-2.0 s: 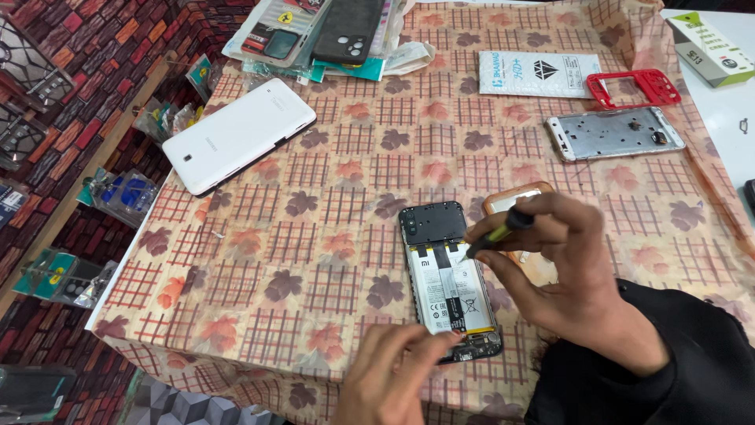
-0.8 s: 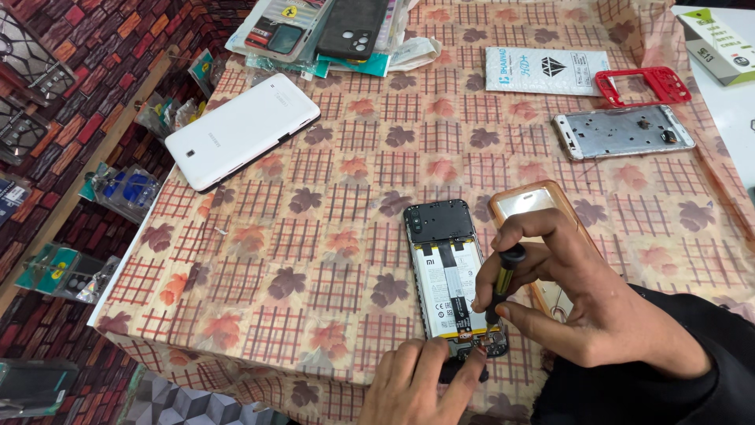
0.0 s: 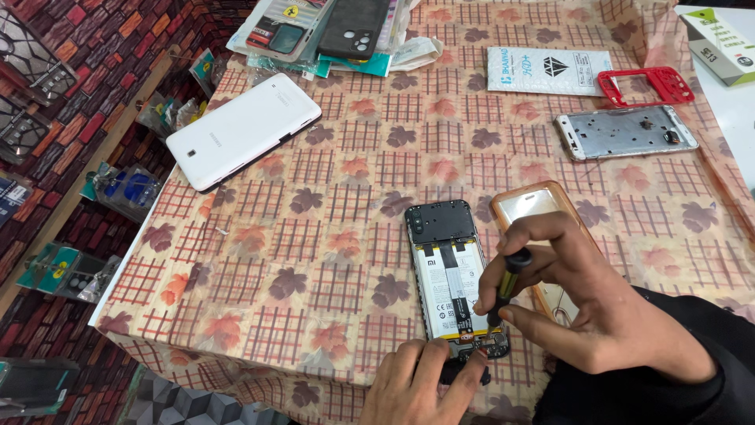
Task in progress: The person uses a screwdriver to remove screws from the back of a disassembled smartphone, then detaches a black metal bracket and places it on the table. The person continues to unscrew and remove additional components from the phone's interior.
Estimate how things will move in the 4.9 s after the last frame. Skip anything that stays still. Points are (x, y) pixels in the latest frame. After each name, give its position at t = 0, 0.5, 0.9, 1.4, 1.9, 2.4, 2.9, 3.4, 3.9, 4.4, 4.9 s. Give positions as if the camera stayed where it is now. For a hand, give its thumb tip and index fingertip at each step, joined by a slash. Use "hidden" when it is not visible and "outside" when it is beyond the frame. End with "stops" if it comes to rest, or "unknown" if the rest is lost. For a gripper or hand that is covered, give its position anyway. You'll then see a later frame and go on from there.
black and green precision screwdriver: (505, 290) (504, 295) (503, 295) (503, 299) (695, 373) (553, 370) (537, 368) (497, 352) (529, 352) (509, 353) (502, 335)
black phone bracket: (454, 371) (454, 370) (455, 370) (456, 370) (455, 375) (460, 375) (460, 374) (456, 370) (465, 379) (470, 377) (465, 369)
left hand: (468, 383)/(478, 361) (465, 383)/(478, 359) (468, 384)/(477, 360) (468, 381)/(479, 354) (467, 379)/(480, 352) (472, 378)/(482, 352) (461, 372)/(473, 345) (460, 370)/(468, 350) (462, 368)/(462, 350) (464, 395)/(461, 358) (454, 390)/(450, 374)
right hand: (513, 315)/(507, 251) (513, 319)/(505, 258) (514, 323)/(505, 263) (519, 328)/(510, 271) (569, 357)/(565, 336) (539, 372)/(519, 351) (521, 374)/(511, 349) (503, 370)/(496, 350) (526, 369)/(508, 344) (506, 370)/(498, 349) (518, 360)/(495, 339)

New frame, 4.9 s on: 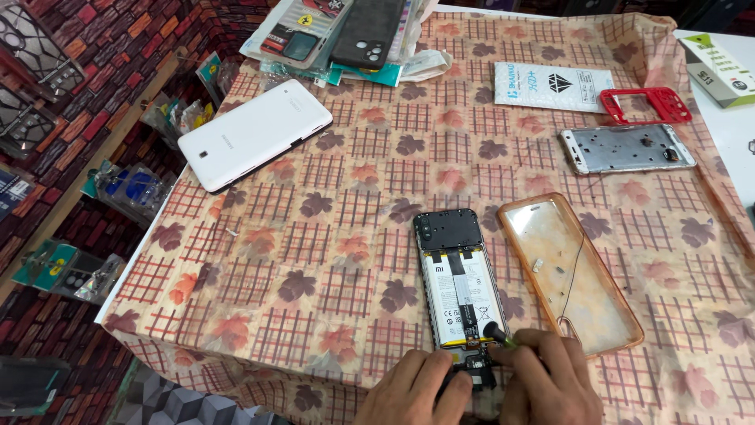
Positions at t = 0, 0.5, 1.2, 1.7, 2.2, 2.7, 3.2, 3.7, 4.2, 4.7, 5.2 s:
black and green precision screwdriver: (506, 342) (563, 345) (554, 347) (547, 348) (545, 348) (547, 343) (547, 344) (545, 344) (535, 339) (528, 337) (528, 340)
black phone bracket: (468, 375) (471, 367) (485, 358) (464, 363) (452, 356) (486, 350) (486, 354) (485, 358) stops
left hand: (458, 396)/(454, 380) (477, 381)/(476, 367) (474, 377)/(468, 369) (462, 369)/(466, 348) (468, 369)/(467, 348) (461, 366)/(472, 349) (472, 374)/(479, 353) (471, 373)/(478, 346) (466, 372)/(478, 346) (464, 375)/(475, 346) (458, 377)/(457, 358)
right hand: (521, 368)/(499, 346) (556, 363)/(539, 344) (542, 360)/(531, 346) (536, 361)/(528, 349) (531, 360)/(527, 349) (539, 355)/(531, 344) (538, 358)/(531, 346) (535, 364)/(520, 345) (537, 360)/(516, 340) (532, 367)/(509, 338) (530, 363)/(510, 340)

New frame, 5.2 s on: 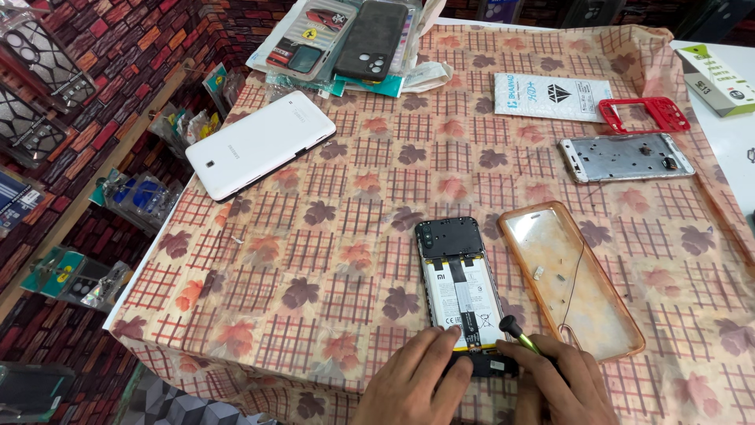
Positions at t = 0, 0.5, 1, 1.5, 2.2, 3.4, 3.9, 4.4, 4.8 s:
black and green precision screwdriver: (527, 345) (534, 344) (536, 345) (662, 352) (639, 318) (640, 344) (608, 354) stops
left hand: (459, 381)/(458, 362) (463, 379)/(463, 362) (483, 385)/(480, 373) (488, 374)/(482, 372) (488, 377)/(477, 381) (487, 370)/(486, 368) (493, 374)/(496, 367) stops
right hand: (529, 367)/(510, 344) (536, 367)/(516, 344) (528, 364)/(510, 360) (605, 354)/(601, 341) (616, 331)/(701, 293) (593, 345)/(651, 318) (589, 357)/(619, 328) (631, 349)/(593, 331) (641, 355)/(595, 346)

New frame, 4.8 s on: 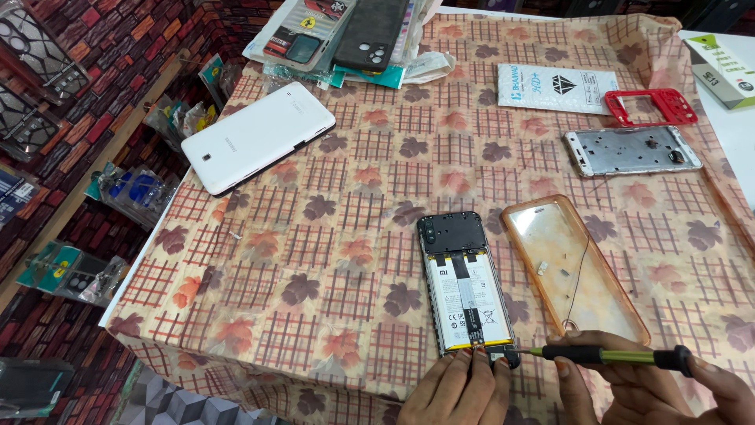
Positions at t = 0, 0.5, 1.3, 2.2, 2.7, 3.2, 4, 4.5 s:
black and green precision screwdriver: (610, 355) (613, 354) (605, 353) (542, 340) (546, 344) (555, 344) (696, 332) (662, 312)
left hand: (496, 372)/(496, 363) (497, 370)/(498, 362) (494, 365)/(496, 353) (483, 371)/(482, 357) (486, 373)/(486, 359) (486, 366)/(480, 358) (488, 375)/(482, 377) (489, 372)/(480, 378)
right hand: (646, 351)/(598, 341) (673, 353)/(592, 351) (654, 347)/(587, 347) (531, 360)/(580, 334) (536, 355)/(597, 329) (523, 349)/(608, 336) (637, 315)/(669, 307) (618, 313)/(703, 298)

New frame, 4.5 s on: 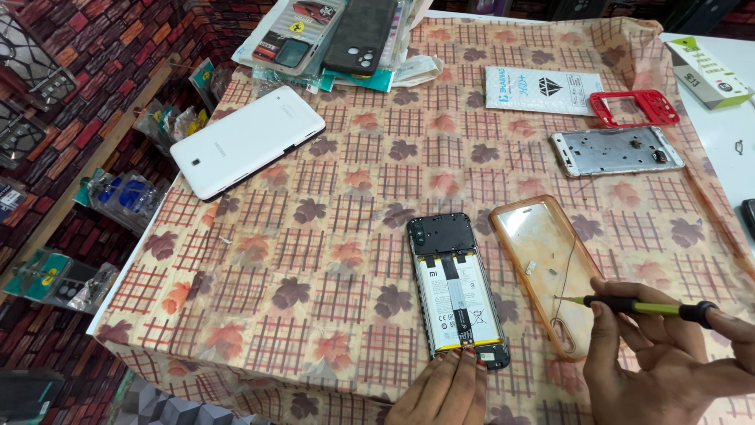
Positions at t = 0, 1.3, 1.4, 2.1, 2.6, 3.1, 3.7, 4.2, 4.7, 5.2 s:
black and green precision screwdriver: (643, 307) (555, 357) (556, 357) (549, 362) (488, 351) (505, 334) (494, 379) (457, 392) (503, 389) (664, 310)
left hand: (479, 371)/(471, 376) (453, 383)/(453, 375) (452, 382)/(453, 374) (452, 382)/(455, 366) (454, 377)/(450, 373) (444, 381)/(445, 369) (447, 379)/(445, 373) (445, 382)/(444, 372) (441, 381)/(439, 375) (449, 385)/(440, 377)
right hand: (602, 309)/(681, 292) (532, 374)/(544, 344) (542, 373)/(546, 346) (551, 363)/(543, 337) (479, 371)/(520, 346) (488, 352)/(539, 316) (505, 391)/(488, 351) (472, 390)/(465, 354) (470, 367)/(502, 357) (609, 311)/(676, 306)

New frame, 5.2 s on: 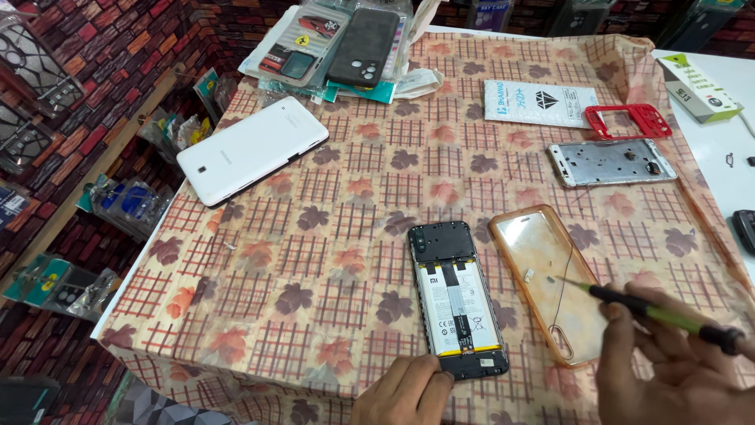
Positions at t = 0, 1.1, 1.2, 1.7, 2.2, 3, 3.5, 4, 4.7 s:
black and green precision screwdriver: (656, 313) (615, 289) (622, 294) (615, 287) (618, 293) (620, 340) (609, 309) (617, 312) (573, 361)
left hand: (448, 388)/(440, 380) (445, 386)/(439, 377) (442, 386)/(439, 377) (438, 386)/(436, 372) (438, 384)/(435, 373) (436, 384)/(430, 374) (437, 383)/(429, 374) (438, 384)/(429, 375) (438, 384)/(428, 363)
right hand: (603, 314)/(667, 309) (624, 298)/(670, 324) (634, 302)/(681, 327) (627, 298)/(671, 314) (630, 303)/(678, 328) (628, 338)/(631, 334) (625, 315)/(668, 334) (627, 323)/(659, 338) (593, 358)/(592, 351)

